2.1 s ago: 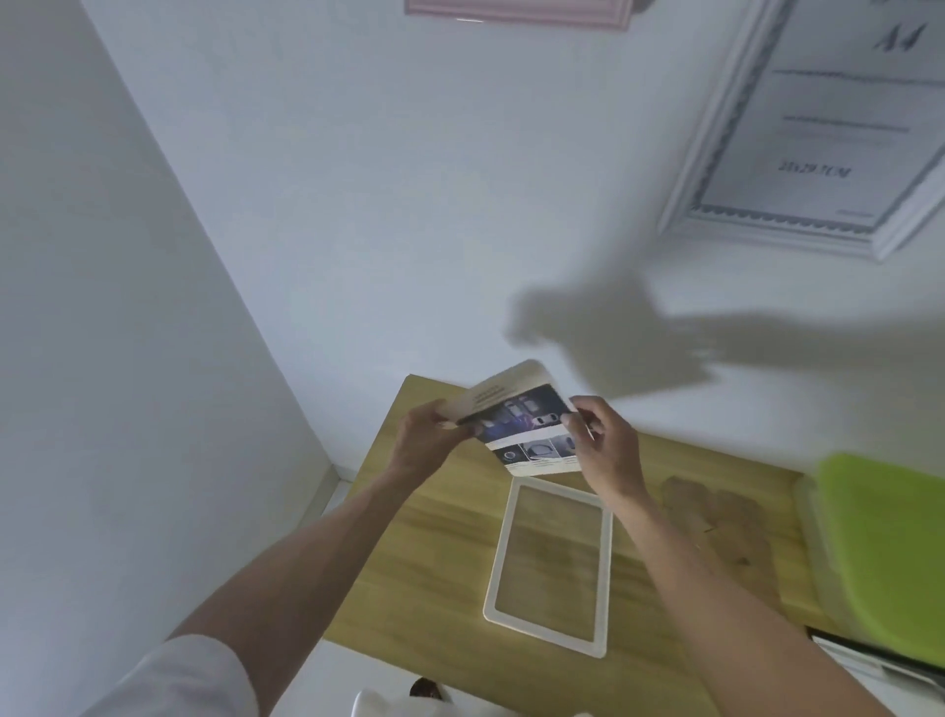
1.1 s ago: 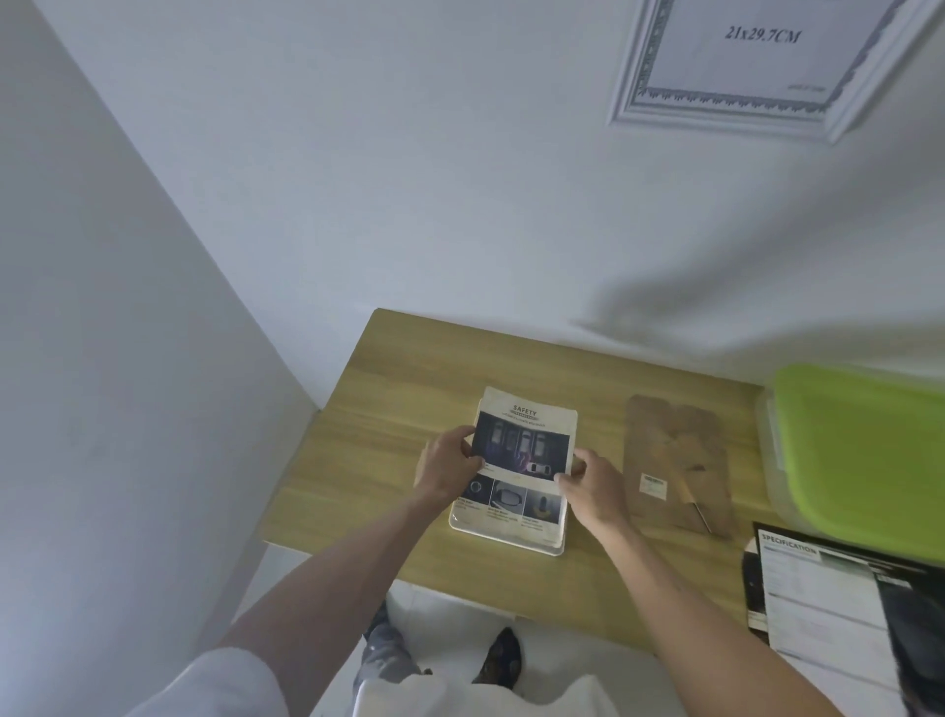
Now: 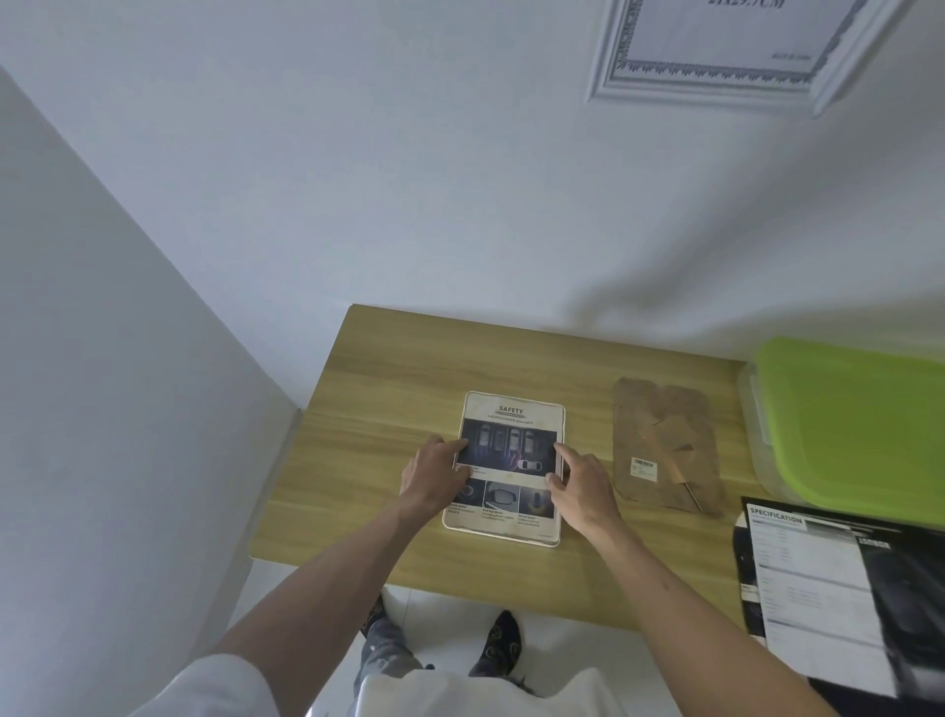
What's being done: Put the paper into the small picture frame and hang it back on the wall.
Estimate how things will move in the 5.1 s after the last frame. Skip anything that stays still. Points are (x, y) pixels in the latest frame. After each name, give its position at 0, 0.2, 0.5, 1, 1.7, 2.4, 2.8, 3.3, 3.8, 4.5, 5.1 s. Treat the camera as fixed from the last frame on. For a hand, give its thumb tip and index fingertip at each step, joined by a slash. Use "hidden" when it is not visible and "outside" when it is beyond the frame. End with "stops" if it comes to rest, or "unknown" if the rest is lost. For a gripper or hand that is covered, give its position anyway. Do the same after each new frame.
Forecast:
small white picture frame: (506, 470) (506, 470) (506, 470) (506, 470) (506, 470) (506, 470) (506, 470) (506, 470) (506, 470) (506, 470) (540, 451)
brown frame backing board: (666, 445) (666, 445) (666, 445) (668, 441) (580, 431) (508, 466) (511, 474) (511, 473) (510, 470) (511, 471) (543, 452)
left hand: (469, 465)/(467, 440) (478, 450)/(467, 429) (566, 441)/(554, 415) (632, 458)/(608, 442) (527, 447)/(527, 423) (456, 488)/(456, 464) (463, 496)/(463, 471) (461, 489)/(455, 463) (460, 488)/(499, 404) (464, 492)/(470, 404) (504, 446)/(499, 421)
right hand: (553, 473)/(559, 440) (562, 467)/(575, 435) (651, 452)/(668, 429) (707, 469)/(719, 462) (614, 468)/(627, 447) (547, 508)/(563, 479) (552, 514)/(569, 491) (546, 517)/(572, 477) (549, 513)/(538, 415) (546, 511)/(549, 420) (579, 444)/(573, 427)

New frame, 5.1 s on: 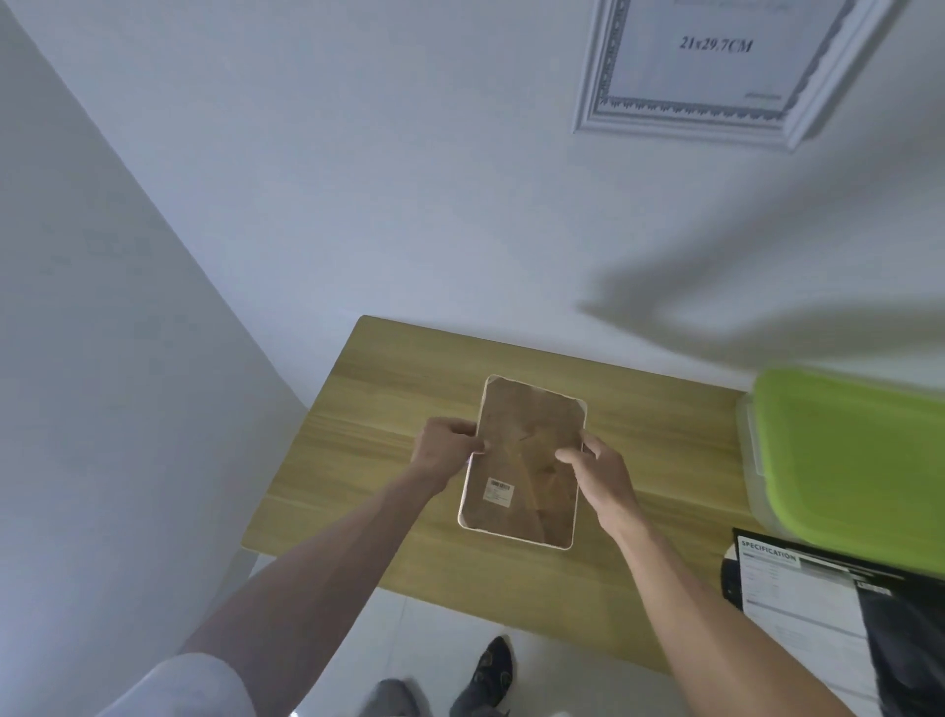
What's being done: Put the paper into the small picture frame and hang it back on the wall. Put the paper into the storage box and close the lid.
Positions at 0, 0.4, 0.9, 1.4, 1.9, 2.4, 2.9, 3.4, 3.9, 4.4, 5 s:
small printed car picture: hidden hidden (608, 356) (868, 182) outside outside outside outside outside outside hidden
small white picture frame: (524, 461) (520, 402) (614, 368) (892, 180) outside outside outside outside outside outside hidden
brown frame backing board: (524, 461) (528, 412) hidden hidden hidden hidden hidden hidden hidden hidden hidden
left hand: (488, 454)/(486, 430) (524, 390)/(527, 386) (608, 372)/(596, 320) (857, 70)/outside outside outside outside outside outside (893, 409)/(824, 378) (836, 462)/(798, 462)
right hand: (561, 457)/(556, 440) (542, 342)/(546, 329) (681, 333)/(710, 292) outside unknown

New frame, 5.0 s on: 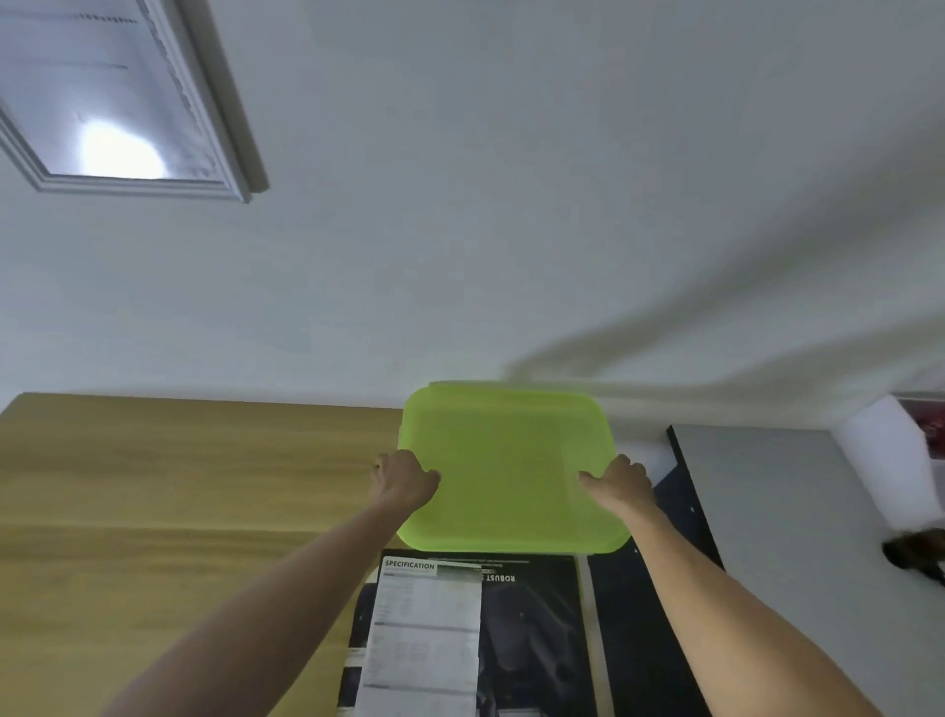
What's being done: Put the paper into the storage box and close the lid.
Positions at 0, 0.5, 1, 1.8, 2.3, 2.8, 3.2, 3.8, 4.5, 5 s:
green plastic lid: (509, 467) (504, 468) (432, 453) (263, 484) (256, 484) (247, 483) stops
stack of black and white brochures: (480, 640) (480, 640) (480, 640) (480, 640) (480, 640) (480, 640) (476, 641) (476, 643) (464, 650) (443, 638)
left hand: (434, 470)/(412, 476) (419, 473)/(396, 470) (324, 463)/(309, 459) (164, 498)/(133, 500) (162, 491)/(121, 484) (286, 540)/(269, 533) (395, 648)/(343, 620) (388, 662)/(355, 637) (378, 695)/(377, 643) (343, 673)/(347, 607)
right hand: (577, 472)/(612, 474) (573, 477)/(605, 478) (491, 468)/(522, 460) (308, 505)/(352, 464) (308, 500)/(350, 464) (382, 545)/(375, 539) (522, 643)/(555, 619) (525, 668)/(580, 622) (517, 675)/(580, 622) (529, 667)/(540, 623)

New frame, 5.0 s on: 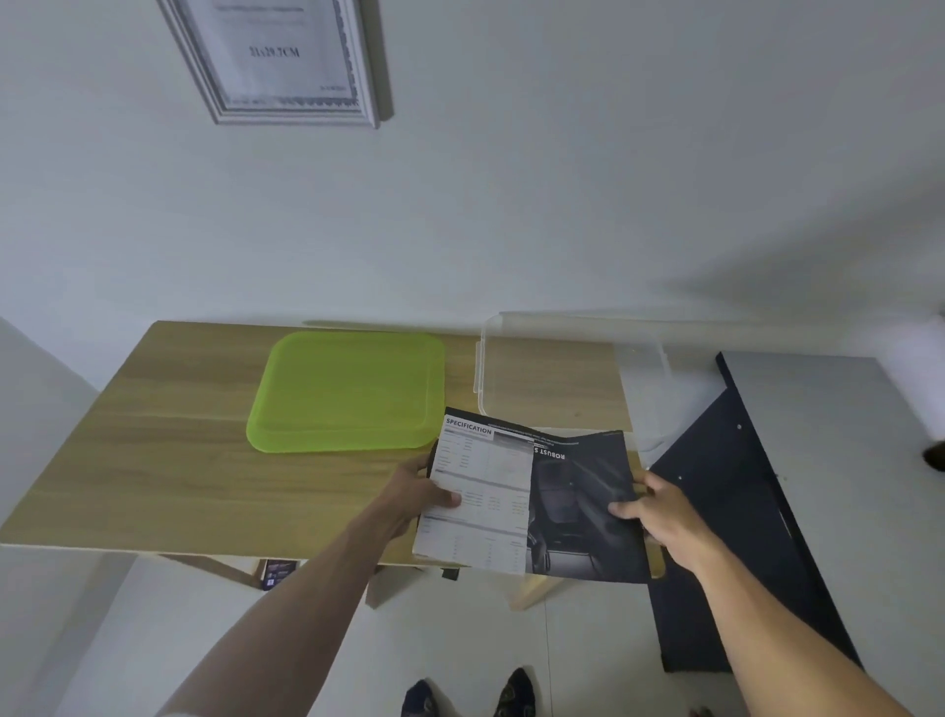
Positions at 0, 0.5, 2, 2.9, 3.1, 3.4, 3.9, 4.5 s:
green plastic lid: (350, 390) (350, 390) (350, 390) (350, 390) (350, 390) (350, 390) (352, 393) (338, 375)
stack of black and white brochures: (532, 497) (545, 432) (570, 392) (549, 397) stops
left hand: (459, 509)/(454, 469) (472, 436)/(459, 394) (513, 405)/(504, 383) (467, 383)/(466, 357) (455, 357)/(441, 342) (337, 369)/(309, 357) (301, 389)/(255, 388) (273, 378)/(246, 386)
right hand: (608, 512)/(614, 485) (626, 449)/(643, 413) (615, 403)/(615, 380) (639, 388)/(645, 356) (589, 362)/(596, 339) (425, 345)/(426, 327) (401, 381)/(442, 357) (399, 363)/(413, 350)

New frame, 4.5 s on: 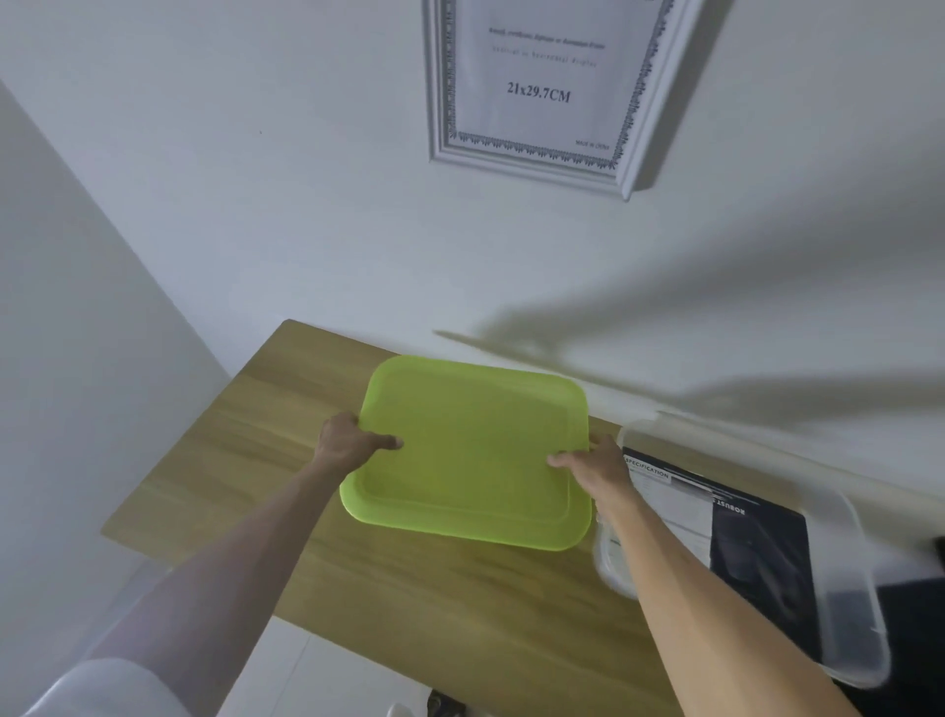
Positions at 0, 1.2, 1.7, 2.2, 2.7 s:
green plastic lid: (470, 451) (732, 539) (711, 533) (716, 530) (712, 521)
left hand: (404, 444)/(370, 439) (654, 509)/(627, 502) (629, 507)/(598, 484) (669, 500)/(632, 446) (669, 491)/(630, 443)
right hand: (547, 464)/(564, 447) (855, 567)/(869, 567) (820, 556)/(849, 557) (796, 544)/(813, 499) (778, 525)/(808, 500)

